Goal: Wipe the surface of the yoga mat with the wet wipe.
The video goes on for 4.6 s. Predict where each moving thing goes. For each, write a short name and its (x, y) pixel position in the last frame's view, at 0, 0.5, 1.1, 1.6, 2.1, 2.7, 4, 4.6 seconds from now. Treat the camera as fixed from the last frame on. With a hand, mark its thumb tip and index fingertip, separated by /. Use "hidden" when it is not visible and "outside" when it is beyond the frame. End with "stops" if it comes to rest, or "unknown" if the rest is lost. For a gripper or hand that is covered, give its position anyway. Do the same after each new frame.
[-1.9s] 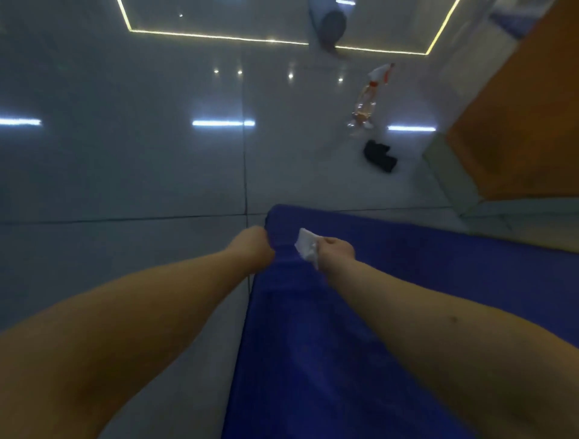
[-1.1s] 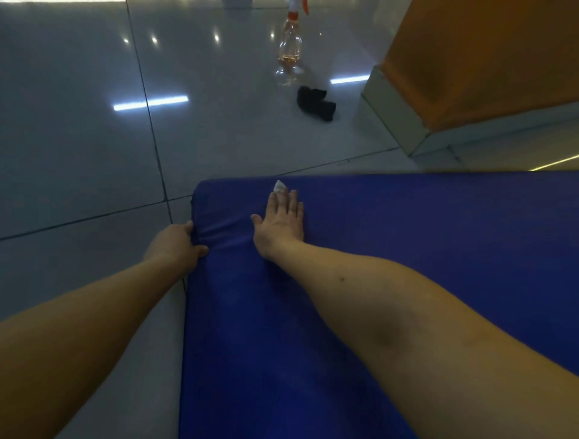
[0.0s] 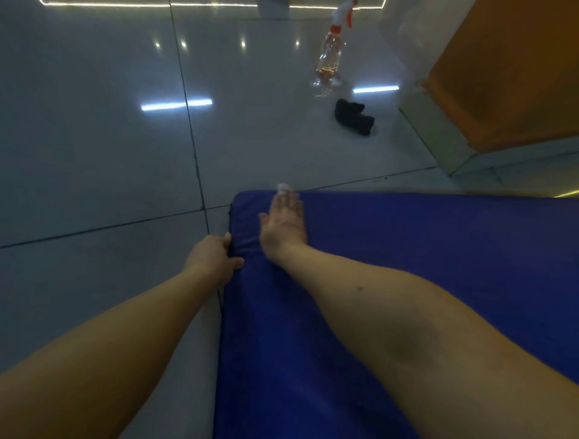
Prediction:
white wet wipe: (283, 189) (290, 195) (298, 203) (269, 196) (298, 193) (358, 201) (346, 237) (258, 270)
left hand: (240, 260)/(230, 238) (241, 258)/(226, 230) (243, 258)/(226, 231) (242, 259)/(225, 231) (242, 259)/(226, 231) (242, 259)/(227, 231) (252, 286)/(235, 254) (252, 292)/(227, 254)
right hand: (263, 214)/(282, 192) (301, 209)/(293, 184) (291, 219)/(295, 194) (264, 221)/(267, 195) (293, 212)/(294, 198) (350, 219)/(360, 195) (362, 252)/(357, 224) (268, 293)/(261, 261)

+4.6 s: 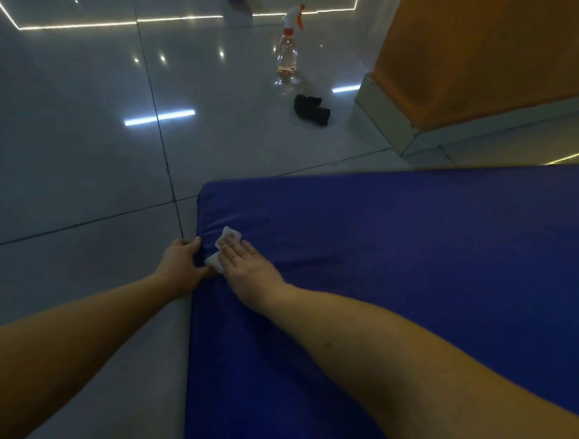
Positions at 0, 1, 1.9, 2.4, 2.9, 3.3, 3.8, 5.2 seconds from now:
white wet wipe: (223, 248) (257, 241) (207, 268) (254, 284) (277, 285) (276, 305) (274, 315) (286, 232)
left hand: (219, 268)/(195, 238) (215, 268)/(196, 235) (193, 254)/(191, 239) (246, 272)/(247, 276) (279, 287)/(269, 277) (271, 303)/(265, 257) (279, 293)/(269, 292) (195, 282)/(190, 276)
right hand: (233, 267)/(225, 240) (278, 259)/(272, 246) (213, 271)/(208, 274) (260, 284)/(255, 280) (278, 281)/(275, 285) (302, 309)/(309, 270) (271, 306)/(278, 299) (289, 261)/(288, 231)

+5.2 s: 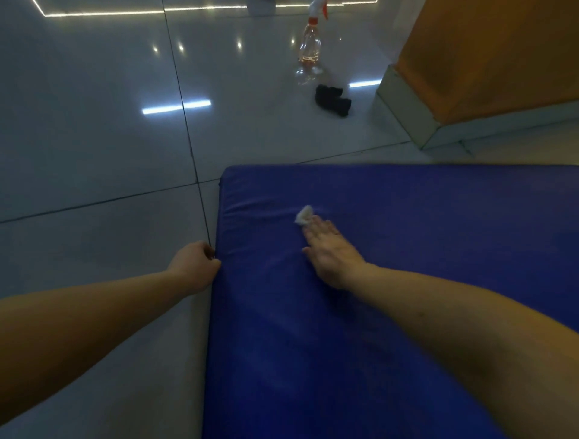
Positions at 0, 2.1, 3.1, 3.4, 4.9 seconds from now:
white wet wipe: (305, 216) (299, 252) (342, 243) (213, 266) (337, 281)
left hand: (216, 259)/(211, 254) (209, 282)/(210, 288) (210, 290)/(211, 289) (206, 292)/(210, 294) (214, 303)/(211, 300)
right hand: (306, 244)/(306, 216) (288, 281)/(299, 246) (348, 256)/(342, 247) (215, 291)/(207, 290) (348, 296)/(336, 284)

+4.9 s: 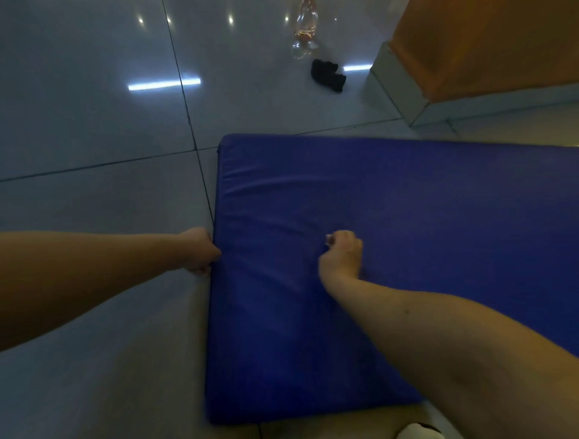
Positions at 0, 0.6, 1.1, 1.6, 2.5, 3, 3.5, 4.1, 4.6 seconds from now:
white wet wipe: (329, 240) (343, 236) (238, 257) (269, 240) (216, 245) (361, 256) (245, 283) (248, 278) (297, 271)
left hand: (215, 258)/(213, 256) (213, 256)/(213, 255) (210, 258)/(209, 260) (270, 227)/(260, 238) (216, 277)/(213, 267) (213, 284)/(210, 286) (215, 295)/(210, 288) (209, 310)/(210, 298) (208, 314)/(210, 311)
right hand: (338, 253)/(328, 243) (345, 247)/(343, 244) (240, 273)/(232, 265) (274, 238)/(274, 232) (221, 235)/(219, 238) (365, 257)/(362, 256) (262, 294)/(248, 291) (257, 283)/(251, 271) (308, 276)/(306, 281)

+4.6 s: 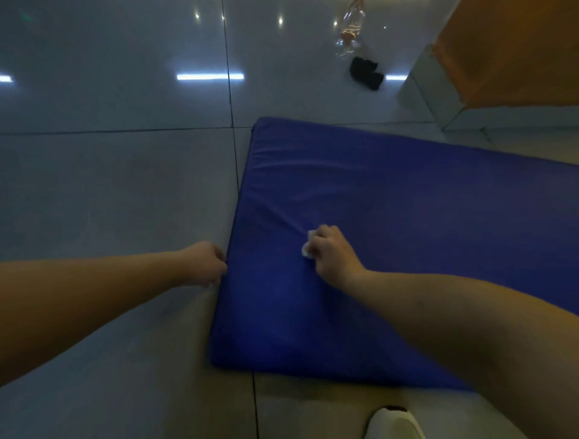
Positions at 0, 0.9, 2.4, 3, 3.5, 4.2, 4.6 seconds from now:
white wet wipe: (308, 246) (354, 267) (343, 244) (316, 327) (309, 283) (319, 241) (273, 252)
left hand: (223, 268)/(225, 267) (231, 260)/(222, 246) (255, 271)/(243, 251) (256, 271)/(243, 251) (257, 270)/(243, 251) (256, 267)/(244, 247) (250, 269)/(244, 244)
right hand: (319, 252)/(316, 257) (364, 270)/(365, 274) (350, 252)/(344, 254) (326, 330)/(315, 322) (311, 292)/(313, 293) (325, 252)/(318, 242) (281, 262)/(271, 250)

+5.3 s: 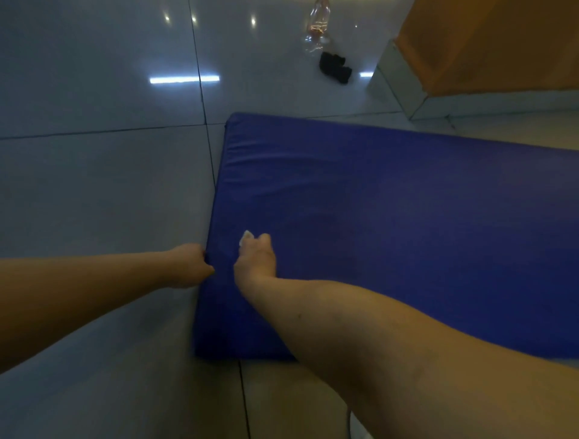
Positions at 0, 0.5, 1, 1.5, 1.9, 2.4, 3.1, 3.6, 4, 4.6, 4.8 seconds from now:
white wet wipe: (245, 239) (334, 248) (228, 255) (217, 270) (214, 261) (282, 251) (226, 270) (282, 267) (205, 304) (224, 299) (194, 305)
left hand: (210, 270)/(205, 265) (214, 275)/(205, 280) (203, 279)/(202, 279) (201, 275)/(204, 276) (199, 275)/(204, 272) (195, 281)/(206, 272) (196, 282)/(202, 269) (196, 281)/(201, 274) (193, 291)/(199, 284) (193, 293)/(198, 288) (193, 293)/(199, 291)
right hand: (251, 250)/(254, 237) (340, 252)/(338, 247) (228, 267)/(228, 259) (232, 287)/(212, 272) (225, 271)/(219, 270) (289, 258)/(284, 256) (233, 272)/(232, 276) (289, 276)/(282, 277) (212, 306)/(213, 310) (228, 301)/(230, 307) (202, 312)/(199, 316)

